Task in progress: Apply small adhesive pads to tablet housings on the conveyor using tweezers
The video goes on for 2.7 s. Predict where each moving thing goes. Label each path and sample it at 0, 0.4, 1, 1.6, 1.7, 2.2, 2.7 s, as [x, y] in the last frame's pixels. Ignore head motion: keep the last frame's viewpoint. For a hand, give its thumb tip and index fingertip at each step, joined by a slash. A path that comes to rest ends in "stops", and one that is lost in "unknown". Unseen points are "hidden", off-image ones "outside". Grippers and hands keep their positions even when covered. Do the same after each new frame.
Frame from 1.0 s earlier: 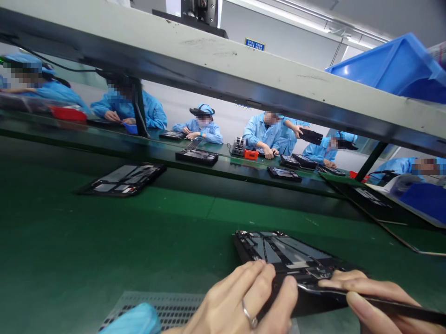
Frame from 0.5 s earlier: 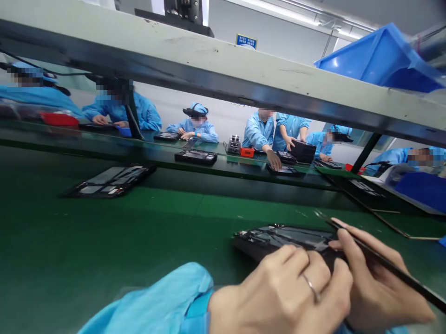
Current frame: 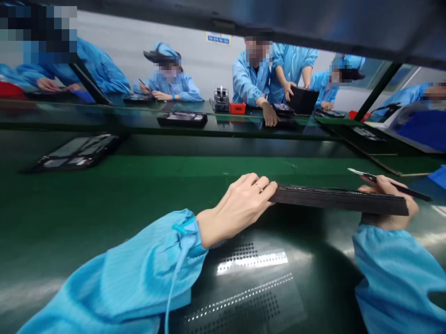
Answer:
open black tablet housing: [336, 198] [309, 227] [307, 229] [307, 228] [309, 229] [314, 221] [312, 223]
black tweezers: [390, 184] [390, 261] [330, 291] [337, 281] [354, 273] [372, 244] [377, 245]
left hand: [271, 197]/[272, 188] [286, 255]/[286, 255] [289, 269]/[288, 272] [287, 267]/[287, 268] [282, 262]/[287, 260] [282, 250]/[284, 234] [278, 247]/[282, 236]
right hand: [383, 177]/[376, 180] [384, 256]/[379, 254] [309, 305]/[308, 306] [324, 289]/[320, 287] [337, 281]/[333, 273] [358, 239]/[346, 229] [341, 248]/[346, 236]

